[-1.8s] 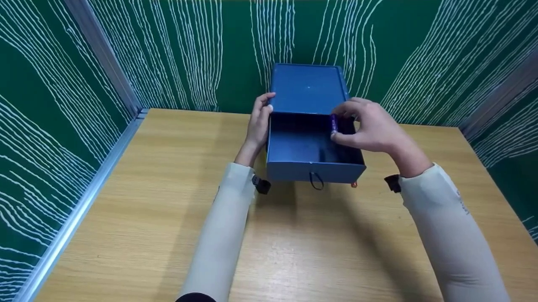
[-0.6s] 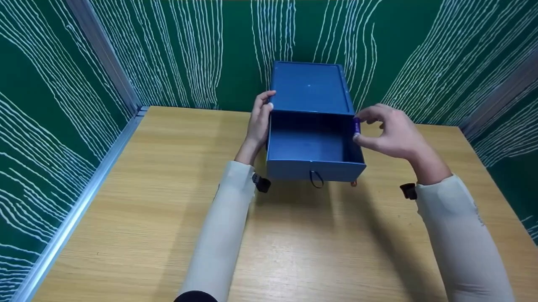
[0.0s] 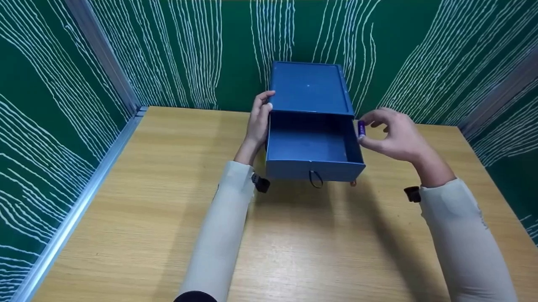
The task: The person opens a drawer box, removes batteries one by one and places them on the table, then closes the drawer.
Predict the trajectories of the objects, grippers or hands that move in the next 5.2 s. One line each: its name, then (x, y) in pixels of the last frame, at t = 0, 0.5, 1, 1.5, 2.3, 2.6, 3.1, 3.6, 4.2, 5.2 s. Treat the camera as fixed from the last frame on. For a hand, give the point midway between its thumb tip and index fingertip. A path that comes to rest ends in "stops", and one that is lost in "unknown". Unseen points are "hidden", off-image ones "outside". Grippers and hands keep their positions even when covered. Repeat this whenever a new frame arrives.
purple battery: (361, 129) (362, 135) (361, 143) hidden hidden hidden hidden hidden hidden hidden
right hand: (370, 130) (370, 136) (367, 144) (366, 152) (360, 157) (359, 158) (357, 161) stops

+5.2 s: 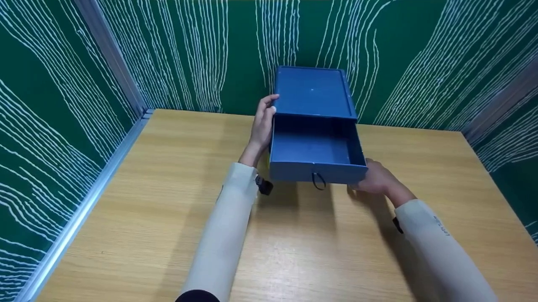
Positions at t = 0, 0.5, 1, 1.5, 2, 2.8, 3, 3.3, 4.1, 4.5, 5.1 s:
right hand: (357, 167) (358, 169) (357, 169) (361, 162) (373, 147) (383, 137) (387, 139) (387, 144) (343, 178) (330, 185) (328, 188)

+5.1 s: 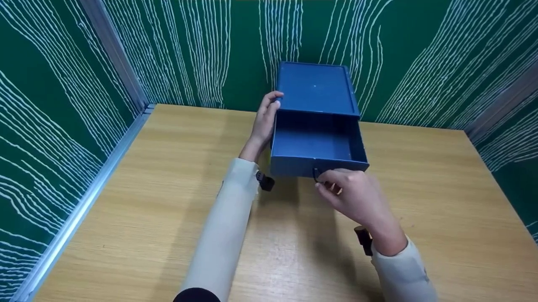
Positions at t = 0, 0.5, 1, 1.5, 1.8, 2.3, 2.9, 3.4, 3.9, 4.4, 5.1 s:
blue drawer with black loop handle: (318, 146) (317, 143) (316, 140) (316, 138) (316, 135) (315, 132) (315, 128) stops
right hand: (329, 185) (329, 179) (328, 173) (324, 168) (323, 163) (322, 157) (322, 144) (322, 138) (322, 135) (325, 143) (320, 153)

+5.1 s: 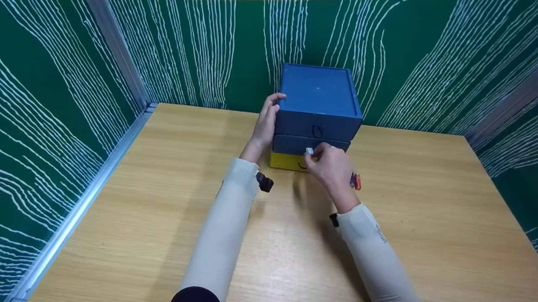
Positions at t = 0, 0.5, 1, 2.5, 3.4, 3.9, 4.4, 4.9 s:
blue drawer with white pull tab: (310, 146) (310, 145) (309, 147) (310, 158) (310, 162) stops
right hand: (322, 155) (321, 153) (321, 154) (319, 176) (320, 183) (320, 187) stops

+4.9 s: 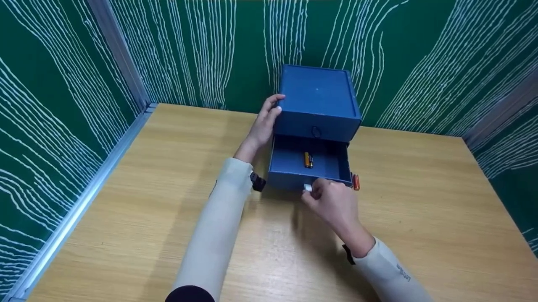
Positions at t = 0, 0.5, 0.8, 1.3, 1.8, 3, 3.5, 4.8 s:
right hand: (319, 190) (320, 192) (320, 194) (320, 196) (329, 187) (323, 164) stops

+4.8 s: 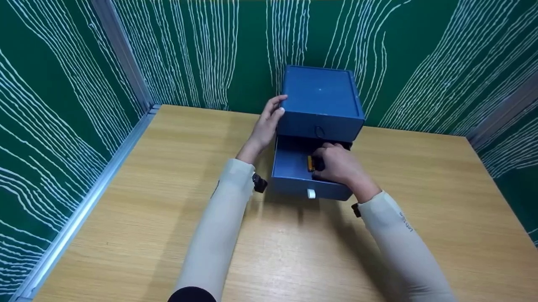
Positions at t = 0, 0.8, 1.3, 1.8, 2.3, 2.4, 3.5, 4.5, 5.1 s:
black and gold battery: (314, 164) (314, 164) (314, 164) (313, 162) (317, 158) (320, 157) (366, 152) (373, 164) (374, 174)
right hand: (324, 163) (324, 162) (326, 161) (323, 160) (327, 157) (330, 156) (375, 152) (382, 164) (382, 174)

